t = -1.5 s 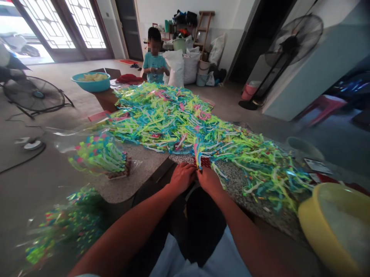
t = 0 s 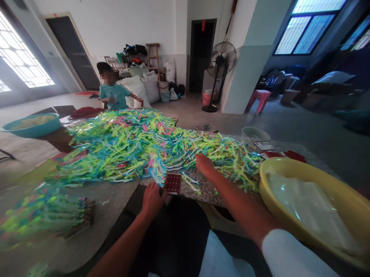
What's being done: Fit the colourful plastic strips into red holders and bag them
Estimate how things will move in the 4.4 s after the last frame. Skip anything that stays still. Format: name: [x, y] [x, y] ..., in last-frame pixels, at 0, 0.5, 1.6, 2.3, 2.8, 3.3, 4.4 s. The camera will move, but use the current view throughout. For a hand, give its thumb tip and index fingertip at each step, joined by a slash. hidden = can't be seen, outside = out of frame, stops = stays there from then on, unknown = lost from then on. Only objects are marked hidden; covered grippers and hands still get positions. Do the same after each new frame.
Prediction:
right hand: [197, 162]/[195, 161] [189, 159]/[192, 159] [187, 163]/[190, 166] [195, 149]/[194, 150] [228, 148]/[226, 148] [214, 152]/[214, 150] [173, 175]/[175, 175]

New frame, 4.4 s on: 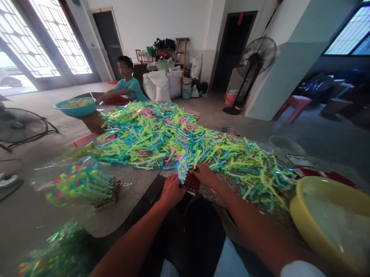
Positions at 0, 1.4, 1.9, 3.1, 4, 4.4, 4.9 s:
blue plastic strip: hidden hidden hidden hidden hidden [224, 148] [201, 167]
green and white plastic strip: hidden hidden hidden [222, 163] [219, 178] stops
right hand: [192, 171]/[194, 172] [243, 160]/[241, 160] [225, 171]/[228, 173] [220, 180]/[223, 184] [232, 164]/[231, 162] [214, 161]/[213, 164] [194, 174]/[195, 179]

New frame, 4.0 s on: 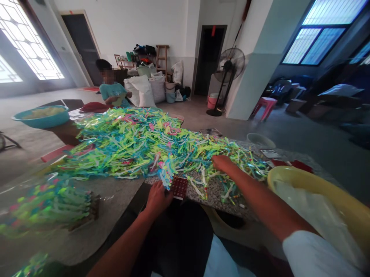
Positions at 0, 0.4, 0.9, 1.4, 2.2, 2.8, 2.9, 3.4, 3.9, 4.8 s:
blue plastic strip: hidden [206, 149] [187, 169] [184, 171] [176, 167] hidden hidden hidden hidden hidden
green and white plastic strip: [203, 178] [203, 178] [203, 178] [203, 178] [203, 178] [201, 177] [201, 178] [199, 161] [181, 171] hidden
right hand: [215, 163]/[215, 162] [197, 163]/[197, 165] [180, 177]/[181, 182] [177, 178]/[181, 180] [176, 179]/[179, 179] [201, 189]/[207, 192] [203, 194]/[208, 195] [198, 178]/[198, 181] [179, 183]/[180, 182] [175, 184]/[177, 184]

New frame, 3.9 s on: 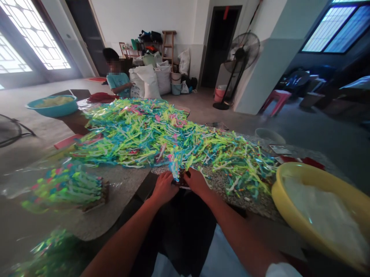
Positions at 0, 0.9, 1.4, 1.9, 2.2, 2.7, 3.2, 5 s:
right hand: [184, 174]/[185, 173] [181, 175]/[182, 175] [231, 151]/[232, 153] [231, 152]/[233, 157] [208, 164]/[209, 169] [212, 162]/[212, 165] unknown

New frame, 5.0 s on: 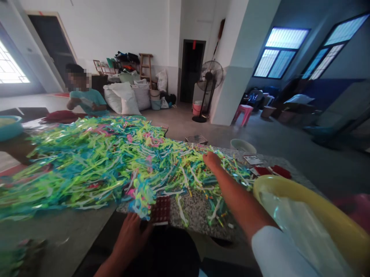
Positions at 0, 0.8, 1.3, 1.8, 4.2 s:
red perforated holder: [160, 210] [162, 206] stops
pink and white plastic strip: hidden [198, 150] [201, 165] [201, 162] hidden
right hand: [205, 155]/[207, 157] [197, 150]/[198, 151] [197, 160]/[196, 161] [201, 152]/[198, 149] [233, 198]/[238, 192]

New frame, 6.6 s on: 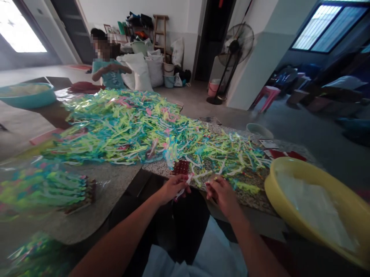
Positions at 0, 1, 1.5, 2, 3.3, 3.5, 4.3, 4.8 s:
pink and white plastic strip: [183, 188] [189, 183] [191, 188] [192, 191] [172, 207] [182, 191] [196, 157] [183, 155]
left hand: [189, 184]/[189, 181] [190, 183]/[194, 185] [191, 188]/[195, 192] [194, 195]/[195, 197] [192, 199]/[192, 203] [173, 177]/[178, 187] [172, 174]/[171, 172] [173, 176]/[174, 174]
right hand: [209, 180]/[210, 182] [201, 185]/[200, 181] [199, 187]/[198, 185] [199, 190]/[196, 188] [197, 199]/[193, 198] [200, 192]/[196, 191] [183, 168]/[183, 173] [178, 166]/[181, 168]

